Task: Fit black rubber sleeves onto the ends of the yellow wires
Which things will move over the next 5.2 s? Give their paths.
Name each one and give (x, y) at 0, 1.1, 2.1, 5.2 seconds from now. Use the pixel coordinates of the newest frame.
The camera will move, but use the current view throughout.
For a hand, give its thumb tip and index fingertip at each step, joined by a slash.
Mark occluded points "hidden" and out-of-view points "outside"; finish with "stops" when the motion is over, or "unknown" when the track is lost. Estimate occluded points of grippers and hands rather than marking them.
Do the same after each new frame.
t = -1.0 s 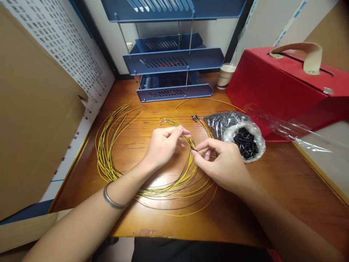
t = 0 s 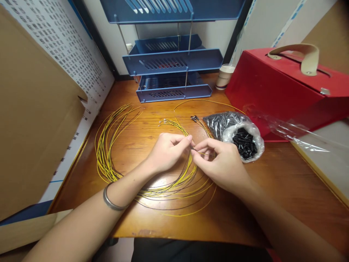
single yellow wire: (234, 107) (239, 110) (237, 112) (265, 133)
black rubber sleeve: (193, 148) (192, 150) (191, 151) (162, 127)
left hand: (193, 138)/(192, 154) (178, 116)/(179, 131) (181, 124)/(178, 140) (162, 118)/(157, 130)
right hand: (196, 153)/(193, 155) (195, 155)/(195, 157) (194, 155)/(195, 159) (225, 87)/(217, 86)

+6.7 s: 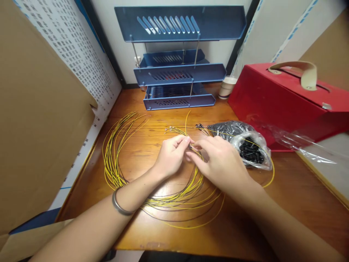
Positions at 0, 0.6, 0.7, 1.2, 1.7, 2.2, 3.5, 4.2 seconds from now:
single yellow wire: (273, 173) (271, 168) (270, 165) (270, 160) (266, 157) (264, 157) (265, 157) (260, 151)
left hand: (193, 137)/(196, 145) (192, 140)/(194, 151) (189, 139)/(191, 149) (190, 143)/(179, 158) (180, 130)/(176, 149) (190, 139)/(186, 155) (192, 140)/(196, 145) (184, 134)/(176, 149)
right hand: (192, 152)/(196, 151) (193, 156)/(192, 160) (191, 160)/(194, 166) (191, 161)/(192, 165) (190, 162)/(195, 171) (186, 161)/(192, 166) (185, 162)/(191, 169) (190, 161)/(195, 169)

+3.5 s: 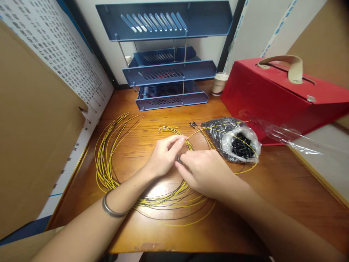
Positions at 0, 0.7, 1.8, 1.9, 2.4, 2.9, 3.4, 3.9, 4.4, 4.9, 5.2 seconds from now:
single yellow wire: (255, 153) (250, 147) (233, 136) (232, 135) (222, 129) (213, 126) (209, 120) (201, 120) (199, 121) (196, 121) (195, 121)
black rubber sleeve: (179, 159) (181, 157) (183, 152) (182, 152) (183, 151) (181, 152) stops
left hand: (184, 139)/(189, 144) (176, 134)/(169, 149) (185, 139)/(173, 155) (181, 137)/(172, 153) (175, 132)/(172, 152) (178, 136)/(172, 152) (180, 136)/(173, 156) (169, 130)/(166, 147) (190, 141)/(174, 164) (182, 131)/(168, 156) (190, 137)/(176, 162)
right hand: (179, 162)/(185, 168) (183, 161)/(189, 168) (183, 155)/(189, 163) (182, 155)/(188, 163) (184, 154)/(189, 163) (182, 156)/(188, 164) (183, 157)/(188, 165) (182, 156)/(189, 165) (182, 158)/(186, 165) (183, 157)/(189, 166) (183, 158)/(188, 167)

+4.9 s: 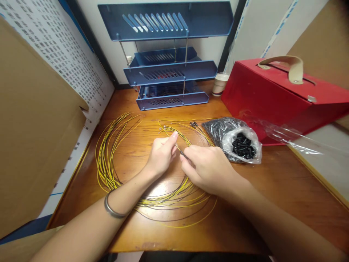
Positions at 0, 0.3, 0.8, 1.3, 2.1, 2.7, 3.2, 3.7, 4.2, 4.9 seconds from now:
single yellow wire: (196, 121) (196, 121) (193, 121) (184, 121) (157, 118) (147, 122) (138, 125) (141, 130) (136, 139) (132, 157)
black rubber sleeve: (182, 153) (182, 153) (183, 152) (183, 152) (184, 152) (182, 147) (180, 142) (194, 135) stops
left hand: (183, 131)/(169, 155) (191, 136)/(177, 161) (177, 125)/(166, 148) (183, 134)/(176, 156) (181, 135)/(177, 154) (192, 139)/(178, 162) (172, 123)/(166, 147) (182, 135)/(180, 154) (189, 145)/(186, 159) (190, 145)/(187, 162)
right hand: (184, 157)/(190, 165) (184, 158)/(189, 166) (185, 157)/(192, 166) (185, 157)/(191, 166) (185, 156)/(191, 165) (185, 156)/(188, 163) (186, 148)/(182, 140) (185, 137)/(185, 144) (186, 140)/(189, 141) (185, 141)/(189, 145)

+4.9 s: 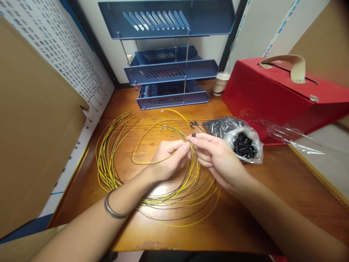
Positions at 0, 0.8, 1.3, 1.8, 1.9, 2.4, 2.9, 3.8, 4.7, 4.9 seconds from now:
single yellow wire: (133, 156) (125, 159) (125, 161) (126, 161) (128, 160) (128, 159) (128, 157) stops
black rubber sleeve: (194, 135) (192, 135) (197, 131) (200, 128) (200, 128) (195, 133) stops
left hand: (191, 144)/(188, 161) (188, 143)/(179, 160) (189, 145)/(179, 162) (189, 144)/(182, 159) (194, 147)/(190, 149) (195, 144)/(191, 150) (196, 147)/(192, 152) (196, 145)/(193, 155) (198, 149)/(191, 150) (196, 147)/(189, 151)
right hand: (186, 140)/(190, 144) (188, 138)/(185, 141) (191, 135)/(188, 135) (194, 132)/(191, 132) (195, 132)/(192, 133) (190, 137)/(195, 144) (189, 137)/(187, 142) (188, 137)/(188, 144) (190, 136)/(186, 140) (190, 136)/(186, 141)

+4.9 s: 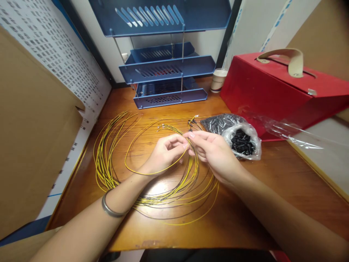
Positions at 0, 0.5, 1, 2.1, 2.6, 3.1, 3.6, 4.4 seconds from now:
single yellow wire: (126, 156) (125, 155) (129, 152) (124, 156) (122, 157) (118, 161) stops
left hand: (194, 145)/(187, 149) (193, 145)/(184, 141) (198, 148)/(191, 152) (192, 144)/(190, 150) (196, 151)/(192, 157) (192, 143)/(189, 149) (184, 132)/(180, 139) (185, 136)/(190, 133)

